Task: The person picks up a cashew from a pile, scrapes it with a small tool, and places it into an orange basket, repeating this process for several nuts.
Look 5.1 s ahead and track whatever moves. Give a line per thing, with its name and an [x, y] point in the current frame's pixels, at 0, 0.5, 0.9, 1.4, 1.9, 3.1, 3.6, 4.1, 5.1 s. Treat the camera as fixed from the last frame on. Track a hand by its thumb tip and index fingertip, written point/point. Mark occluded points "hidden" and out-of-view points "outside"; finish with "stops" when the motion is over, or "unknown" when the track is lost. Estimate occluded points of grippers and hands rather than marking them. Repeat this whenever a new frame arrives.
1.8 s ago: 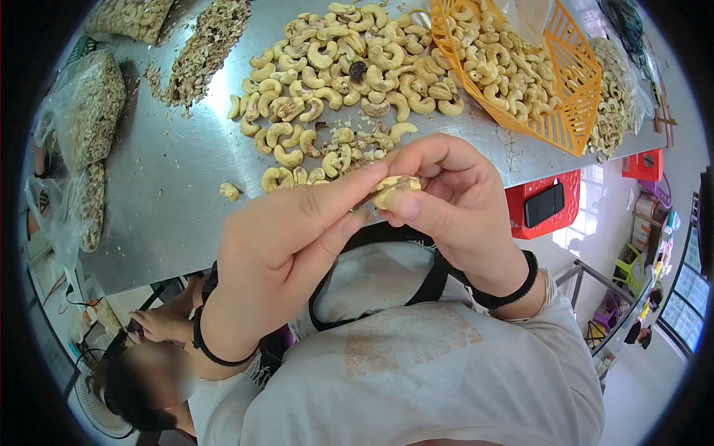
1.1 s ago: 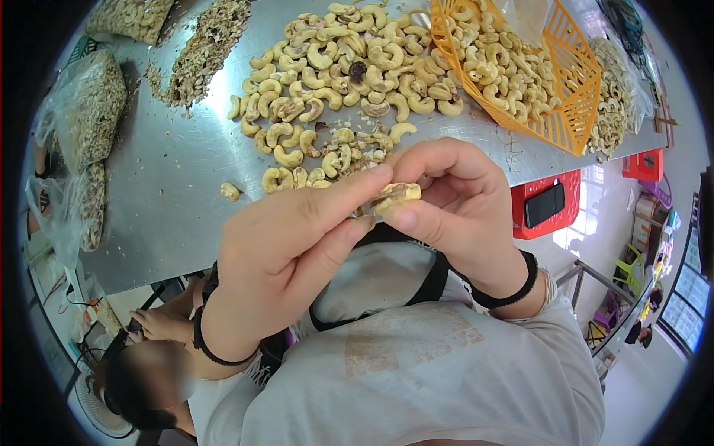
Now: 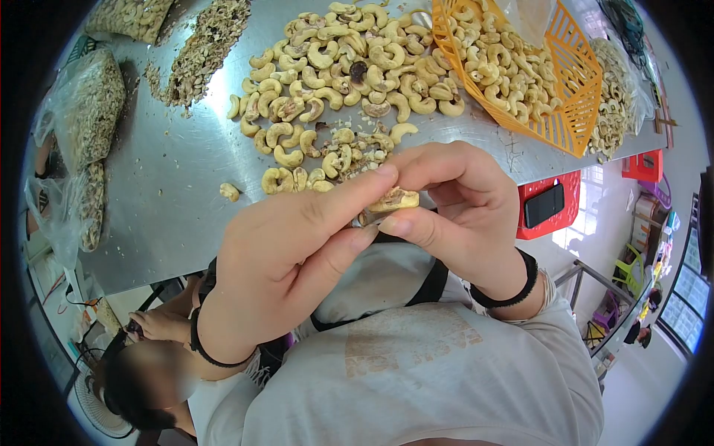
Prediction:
cashew with brown skin patches: [395, 201] [397, 198] [391, 204] [394, 205] [379, 201] [387, 202] [392, 216] [393, 207] [392, 198]
left hand: [351, 236]/[376, 183] [350, 219]/[378, 179] [347, 231]/[381, 184] [360, 224]/[386, 184] [341, 224]/[369, 177] [352, 215]/[381, 170] [355, 230]/[393, 193] [355, 226]/[386, 176] [355, 224]/[378, 174]
right hand: [394, 228]/[401, 187] [388, 225]/[398, 188] [389, 226]/[398, 189] [382, 221]/[395, 194] [382, 219]/[391, 189] [402, 204]/[370, 171] [400, 214]/[373, 181] [406, 202]/[375, 182] [409, 190]/[376, 173]

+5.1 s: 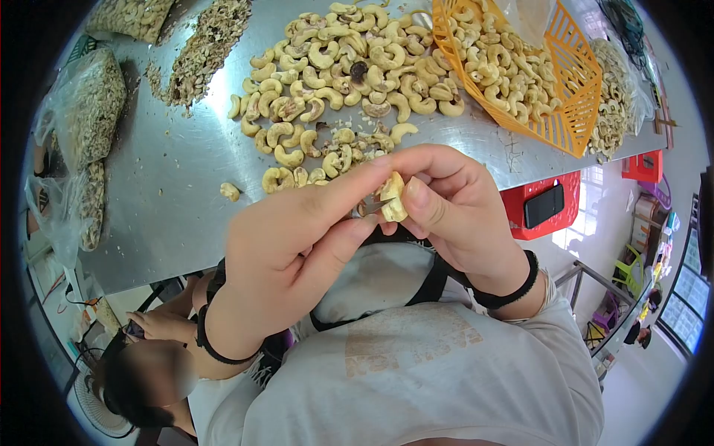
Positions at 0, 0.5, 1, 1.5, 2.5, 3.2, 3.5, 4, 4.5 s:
small wooden-handled scraping knife: [364, 207] [354, 199] [346, 198] [325, 194] [275, 118] [406, 125] [456, 134] [519, 151] [524, 201]
cashew with brown skin patches: [393, 197] [400, 204] [424, 197] hidden hidden hidden hidden hidden hidden
pale white cashew: hidden hidden hidden hidden hidden hidden hidden [549, 178] [549, 205]
left hand: [356, 223]/[379, 174] [346, 216]/[374, 166] [341, 219]/[356, 173] [323, 213]/[333, 166] [324, 108]/[318, 97] [477, 34]/[479, 22] [497, 28]/[496, 19] [540, 164]/[533, 155] [525, 209]/[530, 164]
right hand: [410, 190]/[377, 173] [418, 189]/[371, 184] [450, 185]/[403, 171] [619, 118]/[625, 88] [555, 200]/[551, 181] [541, 207]/[533, 195] [541, 199]/[531, 187] [553, 201]/[550, 165] [562, 199]/[542, 172]

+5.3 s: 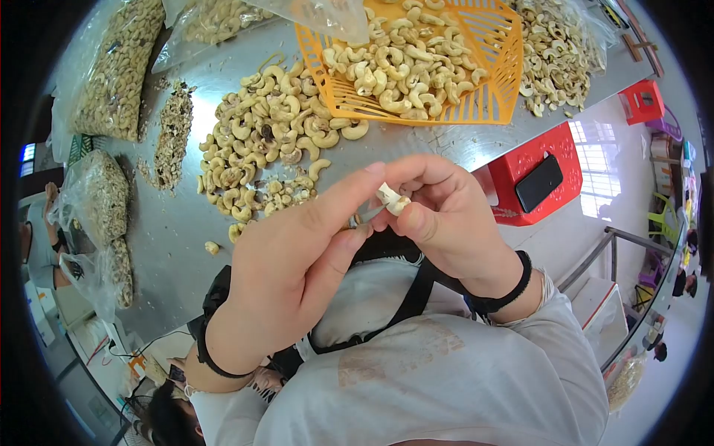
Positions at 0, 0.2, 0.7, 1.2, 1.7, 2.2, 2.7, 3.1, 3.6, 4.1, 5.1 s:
small wooden-handled scraping knife: [356, 221] [354, 218] [352, 200] [284, 170] [202, 236] [158, 220] [193, 251] [187, 262] [230, 278] [244, 264] [247, 258]
pale white cashew: [392, 200] [388, 204] [375, 197] [476, 56] hidden hidden hidden hidden hidden hidden hidden
blemished cream cashew: [212, 248] [212, 248] [212, 248] [212, 248] [212, 248] [212, 248] [207, 249] [211, 248] [268, 260] [275, 245] [271, 249]
left hand: [350, 234]/[376, 171] [350, 231]/[371, 172] [337, 226]/[352, 171] [276, 190]/[286, 151] [190, 210]/[197, 186] [168, 205]/[171, 206] [207, 258]/[197, 244] [209, 261]/[201, 254] [260, 279]/[245, 262] [242, 271]/[250, 231] [249, 268]/[247, 231]
right hand: [408, 214]/[377, 175] [404, 215]/[376, 182] [401, 201]/[363, 181] [494, 72]/[473, 43] [539, 124]/[534, 97] [510, 176]/[500, 155] [445, 189]/[436, 167] [320, 248]/[314, 227] [269, 258]/[266, 249] [273, 239]/[269, 231] [268, 245]/[262, 235]

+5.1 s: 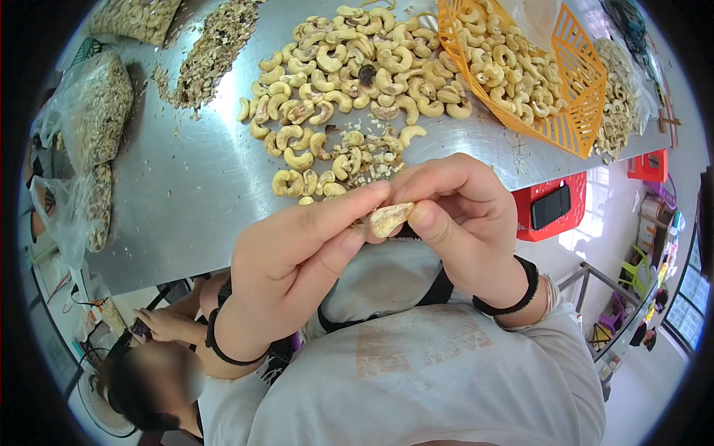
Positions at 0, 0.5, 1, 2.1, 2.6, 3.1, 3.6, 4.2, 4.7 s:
small wooden-handled scraping knife: [358, 223] [364, 239] [363, 220] hidden [365, 221] [365, 211] [371, 217] [358, 204] [348, 205]
blemished cream cashew: [390, 217] [398, 223] [393, 215] [392, 224] [390, 207] [392, 201] [400, 199] [393, 199] [386, 189]
left hand: [350, 236]/[374, 186] [358, 250]/[384, 199] [357, 235]/[378, 182] [361, 243]/[388, 194] [364, 240]/[381, 180] [357, 226]/[375, 174] [370, 233]/[388, 175] [370, 220]/[377, 167] [363, 210]/[374, 170]
right hand: [416, 215]/[407, 199] [415, 220]/[407, 202] [412, 211]/[405, 200] [406, 217]/[403, 202] [411, 200]/[407, 188] [422, 184]/[404, 174] [427, 181]/[412, 170] [416, 184]/[405, 169] [409, 190]/[397, 170]

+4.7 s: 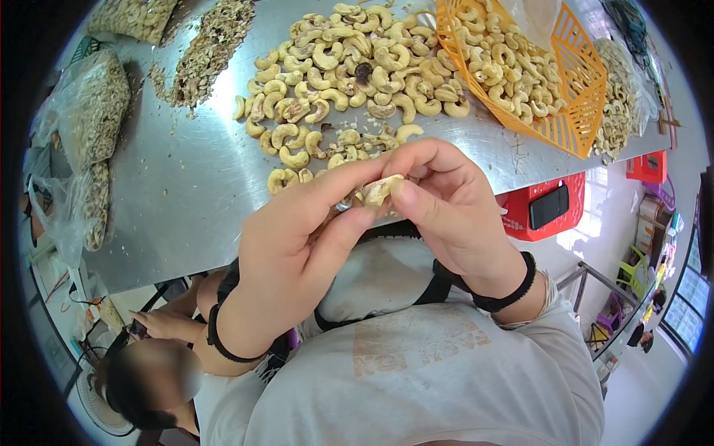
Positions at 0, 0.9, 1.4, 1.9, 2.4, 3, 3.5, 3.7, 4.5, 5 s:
small wooden-handled scraping knife: [343, 205] [358, 206] [367, 207] [360, 201] [366, 206] [363, 201] [366, 206] [367, 207] [363, 208] [360, 208]
blemished cream cashew: [380, 190] [387, 197] [392, 194] [392, 191] [394, 191] [393, 184] [397, 194] [398, 195] [392, 202] [391, 196]
left hand: [358, 210]/[368, 169] [351, 214]/[377, 164] [361, 221]/[381, 165] [353, 221]/[372, 166] [359, 223]/[378, 167] [359, 213]/[374, 152] [349, 224]/[380, 172] [356, 222]/[381, 173] [352, 222]/[378, 171] [349, 222]/[372, 164]
right hand: [404, 190]/[392, 170] [398, 196]/[395, 172] [405, 197]/[400, 174] [412, 199]/[406, 178] [412, 199]/[404, 180] [420, 179]/[409, 160] [418, 190]/[408, 172] [418, 190]/[408, 172] [417, 202]/[408, 183] [412, 205]/[405, 184]

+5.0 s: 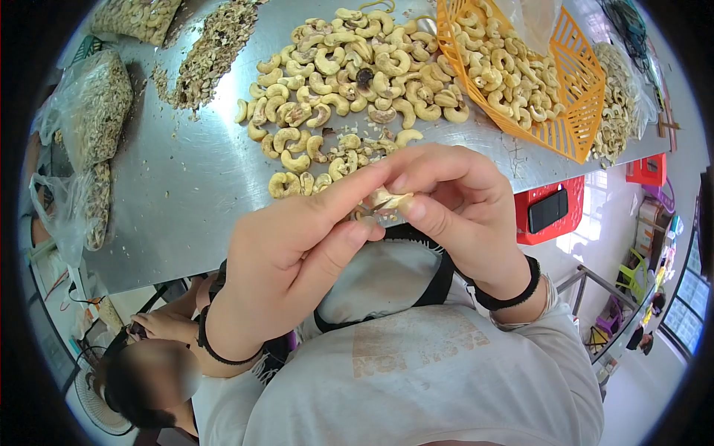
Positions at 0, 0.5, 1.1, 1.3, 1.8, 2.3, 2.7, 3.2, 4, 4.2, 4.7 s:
small wooden-handled scraping knife: [360, 212] [341, 203] [319, 193] [309, 189] [333, 196] [377, 213] [369, 198] [369, 200] [366, 200] [367, 200] [357, 192]
blemished cream cashew: [390, 201] [386, 206] [363, 211] [361, 203] [384, 199] [391, 198] [390, 185] [393, 184] [389, 185] [388, 186] [391, 193]
left hand: [349, 226]/[372, 169] [350, 225]/[377, 176] [349, 204]/[348, 182] [349, 199]/[339, 172] [343, 204]/[353, 179] [368, 227]/[385, 169] [366, 216]/[375, 165] [362, 218]/[364, 155] [364, 215]/[375, 154] [362, 216]/[376, 152] [345, 200]/[370, 164]
right hand: [411, 210]/[404, 189] [402, 218]/[394, 199] [380, 230]/[381, 214] [376, 229]/[380, 197] [400, 202]/[390, 185] [420, 181]/[388, 180] [394, 214]/[384, 171] [413, 197]/[386, 180] [411, 192]/[380, 181] [410, 191]/[378, 180] [411, 196]/[380, 189]

